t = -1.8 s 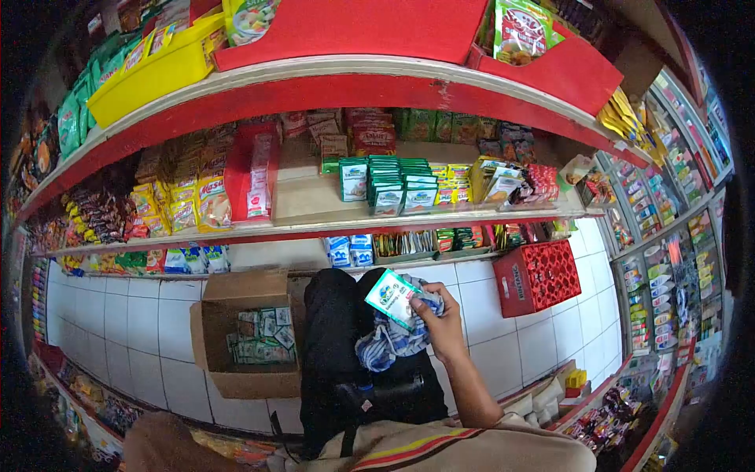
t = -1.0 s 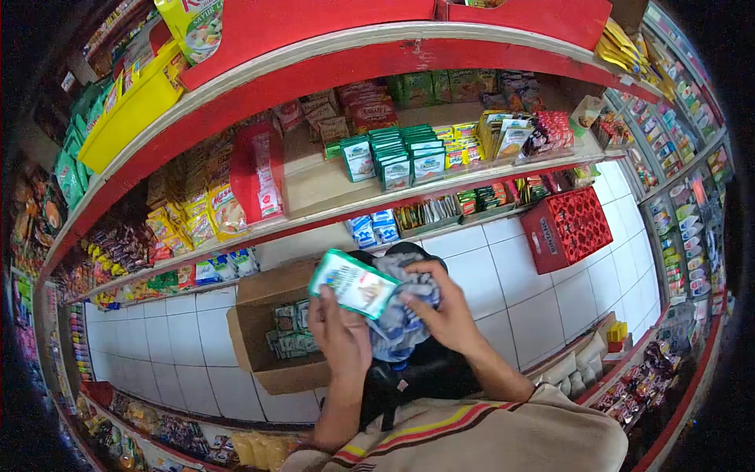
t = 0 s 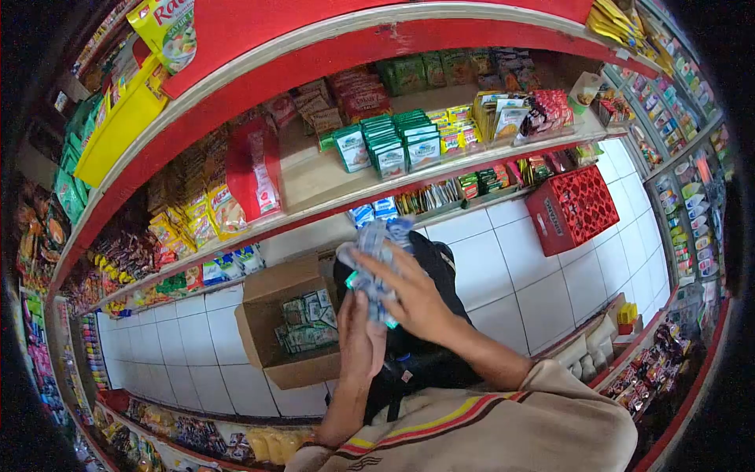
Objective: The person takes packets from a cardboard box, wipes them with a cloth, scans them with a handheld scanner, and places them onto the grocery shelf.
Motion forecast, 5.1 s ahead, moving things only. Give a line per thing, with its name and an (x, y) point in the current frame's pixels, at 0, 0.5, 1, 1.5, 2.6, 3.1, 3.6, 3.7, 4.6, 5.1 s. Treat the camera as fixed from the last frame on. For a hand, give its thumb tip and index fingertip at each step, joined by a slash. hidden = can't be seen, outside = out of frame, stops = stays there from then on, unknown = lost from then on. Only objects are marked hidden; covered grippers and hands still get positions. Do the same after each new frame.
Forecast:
green and white seasoning packet: (370, 300) (350, 280) hidden hidden (297, 296) (301, 296) (319, 274) (332, 239) (351, 155) (353, 153)
blue and white checked cloth: (376, 262) (372, 300) (351, 294) (358, 289) (400, 290) stops
black handheld barcode scanner: (407, 367) (407, 367) (407, 367) (407, 367) (395, 369) (384, 340) (393, 329) (407, 316) (414, 307) (417, 308)
left hand: (348, 294)/(364, 273) (333, 277)/(351, 241) (321, 278)/(340, 249) (330, 286)/(338, 260) (252, 293)/(280, 241) (251, 295)/(283, 239) (300, 265)/(316, 236) (310, 234)/(313, 220) (339, 150)/(333, 151) (312, 166)/(305, 164)
right hand: (381, 302)/(360, 257) (371, 355)/(346, 305) (359, 353)/(325, 312) (352, 338)/(326, 286) (419, 383)/(400, 354) (392, 378)/(381, 338) (400, 366)/(394, 320) (415, 348)/(416, 305) (420, 335)/(424, 296) (426, 338)/(426, 302)

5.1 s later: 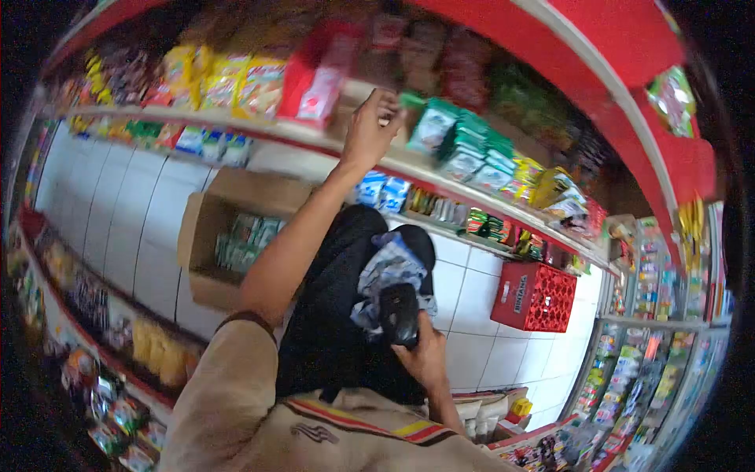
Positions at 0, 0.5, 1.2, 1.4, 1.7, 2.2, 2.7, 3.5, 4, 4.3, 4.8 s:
green and white seasoning packet: hidden hidden hidden hidden hidden hidden (305, 223) (351, 277) (393, 322) (386, 316) (361, 266)
blue and white checked cloth: (389, 278) (389, 278) (391, 281) (388, 284) (394, 289) (391, 282) (406, 264) (427, 270) (421, 271) (428, 263) (386, 286)
black handheld barcode scanner: (400, 313) (356, 367) (368, 366) (368, 366) (368, 366) (368, 366) (368, 366) hidden hidden hidden hidden
left hand: (398, 113)/(391, 106) (261, 262)/(253, 256) (273, 274)/(269, 269) (275, 263)/(269, 260) (283, 259)/(278, 262) (256, 242)/(248, 238) (280, 219)/(286, 212) (387, 291)/(406, 266) (373, 296)/(407, 268) (351, 295)/(389, 274) (372, 299)/(377, 267)
right hand: (393, 345)/(414, 313) (369, 387)/(359, 349) (386, 315)/(386, 277) (391, 314)/(388, 283) (399, 325)/(393, 289) (391, 313)/(393, 279) (407, 295)/(428, 257) (407, 320)/(432, 276) (396, 322)/(425, 274) (395, 319)/(423, 274) (367, 344)/(399, 300)

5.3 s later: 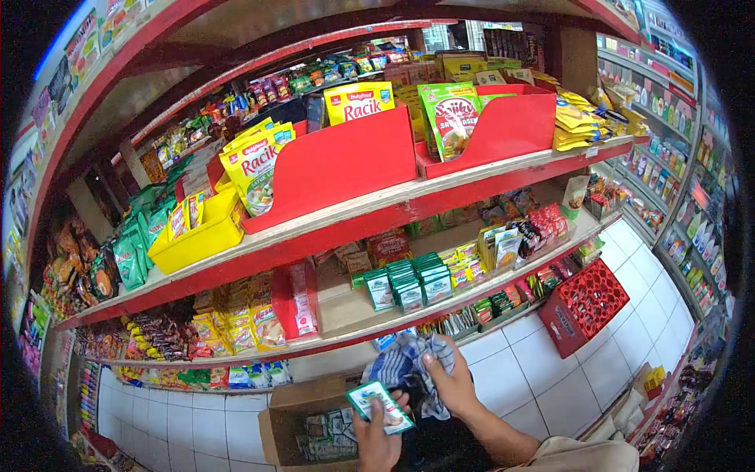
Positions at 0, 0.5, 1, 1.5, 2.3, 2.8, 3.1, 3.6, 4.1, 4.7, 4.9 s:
green and white seasoning packet: (380, 407) (390, 413) (362, 382) (354, 390) (340, 403) (362, 380) (373, 368) (374, 368) (373, 367) (376, 293) (380, 292)
blue and white checked cloth: (414, 371) (400, 375) (388, 400) (404, 372) (417, 399) stops
left hand: (377, 404)/(377, 391) (371, 397)/(386, 378) (378, 405)/(398, 395) (410, 397)/(420, 392) (331, 398)/(351, 380) (346, 379)/(359, 363) (352, 364)/(373, 349) (354, 362)/(377, 349) (361, 364)/(371, 352) (368, 294)/(360, 291) (373, 296)/(365, 289)
right hand: (420, 362)/(423, 345) (387, 417)/(382, 388) (381, 440)/(373, 403) (389, 413)/(395, 375) (411, 430)/(406, 401) outside/(420, 457) (430, 430)/(436, 417) (428, 430)/(432, 420) (435, 430)/(437, 418) stops

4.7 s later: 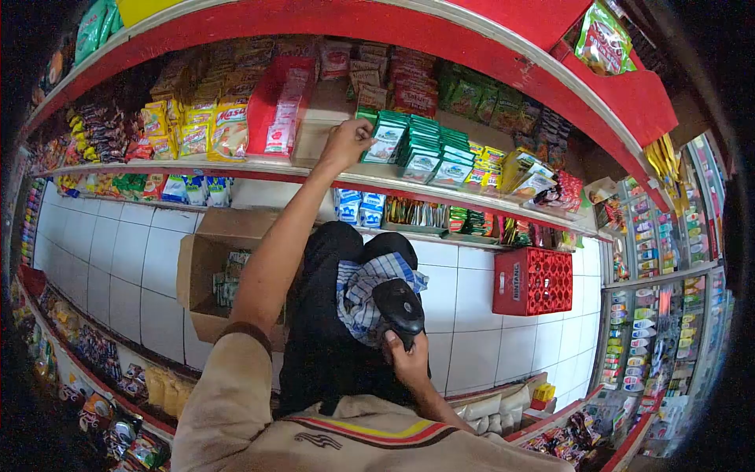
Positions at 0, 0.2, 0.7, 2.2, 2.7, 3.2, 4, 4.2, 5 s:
green and white seasoning packet: hidden hidden hidden (245, 261) (290, 268) (374, 278) (359, 288) (349, 282) hidden
blue and white checked cloth: (372, 295) (372, 295) (372, 295) (386, 270) (371, 258) (425, 244) (380, 255) (412, 268) (354, 288)
black handheld barcode scanner: (399, 308) (399, 307) (383, 329) (358, 377) stops
left hand: (375, 136)/(368, 129) (378, 141)/(371, 130) (350, 141)/(341, 134) (236, 256)/(241, 245) (327, 261)/(362, 232) (347, 262)/(365, 234) (335, 268)/(351, 249) (339, 274)/(345, 259) (307, 271)/(346, 249)
right hand: (386, 334)/(390, 321) (386, 333)/(390, 321) (376, 359)/(383, 333) (403, 276)/(424, 238) (354, 296)/(367, 238) (404, 275)/(430, 226) (368, 288)/(376, 247) (404, 268)/(413, 238) (355, 327)/(348, 281)

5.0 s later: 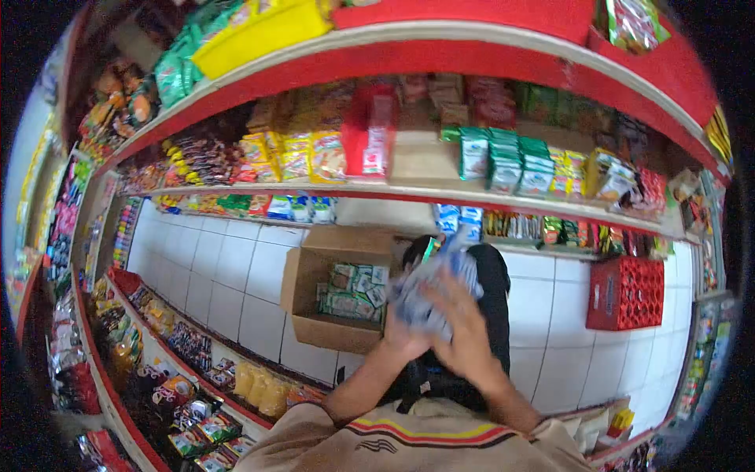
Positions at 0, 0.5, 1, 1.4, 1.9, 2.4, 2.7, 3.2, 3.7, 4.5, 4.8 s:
green and white seasoning packet: hidden hidden (406, 312) (372, 258) (371, 241) (390, 242) (446, 174) (470, 160) stops
blue and white checked cloth: (434, 289) (451, 294) (457, 310) (454, 323) (454, 323) (454, 323) (454, 323) (454, 323) (454, 323) (432, 310) (436, 305)
black handheld barcode scanner: (433, 376) (433, 376) (430, 377) (428, 378) (448, 336) (453, 322) (486, 317) (491, 310) (476, 325) (415, 372) (415, 372)
left hand: (398, 276)/(433, 257) (439, 301)/(466, 286) (385, 319)/(434, 284) (355, 262)/(392, 230) (346, 234)/(379, 200) (416, 249)/(414, 223) (440, 178)/(436, 166) (466, 165)/(459, 147) (458, 160)/(441, 145) (372, 304)/(365, 307) (366, 302)/(364, 304)
right hand: (437, 327)/(431, 284) (441, 320)/(453, 280) (463, 321)/(473, 285) (438, 399)/(442, 359) (432, 374)/(443, 343) (439, 357)/(444, 336) (477, 340)/(488, 318) (483, 332)/(489, 321) (470, 352)/(481, 331) (461, 343)/(455, 295) (457, 331)/(463, 294)

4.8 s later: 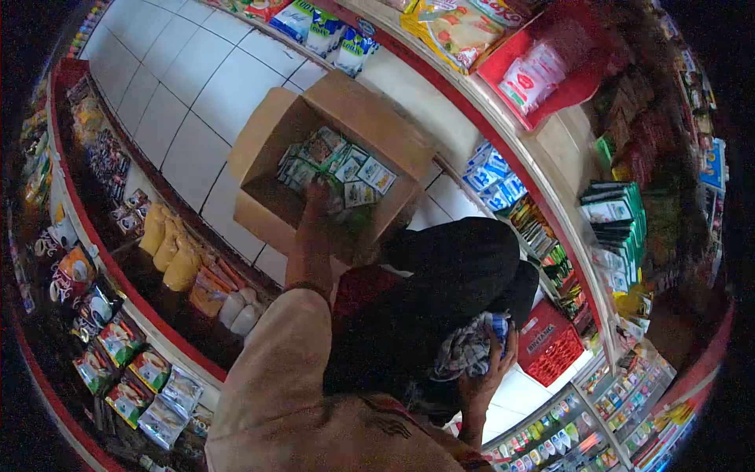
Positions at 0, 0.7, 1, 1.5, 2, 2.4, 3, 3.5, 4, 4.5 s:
green and white seasoning packet: hidden hidden (464, 266) hidden hidden hidden (502, 394) (479, 385) (456, 375) (464, 388)
blue and white checked cloth: (472, 345) (482, 360) (524, 409) (537, 400) (508, 381) (487, 425) (544, 386) (504, 436) (491, 471) (553, 426)
left hand: (332, 181)/(327, 180) (325, 183)/(311, 164) (448, 271)/(449, 256) (512, 441)/(522, 410) (497, 412)/(513, 372) (486, 433)/(516, 383) (500, 393)/(510, 361) (489, 368)/(515, 362) (466, 368)/(499, 348) (469, 377)/(499, 367)
right hand: (459, 358)/(492, 329) (497, 363)/(516, 343) (542, 398)/(581, 371) (517, 399)/(546, 378) (514, 379)/(549, 366) (481, 418)/(526, 396) (574, 388)/(574, 351) (492, 405)/(528, 358) (458, 413)/(496, 376) (535, 374)/(559, 360)

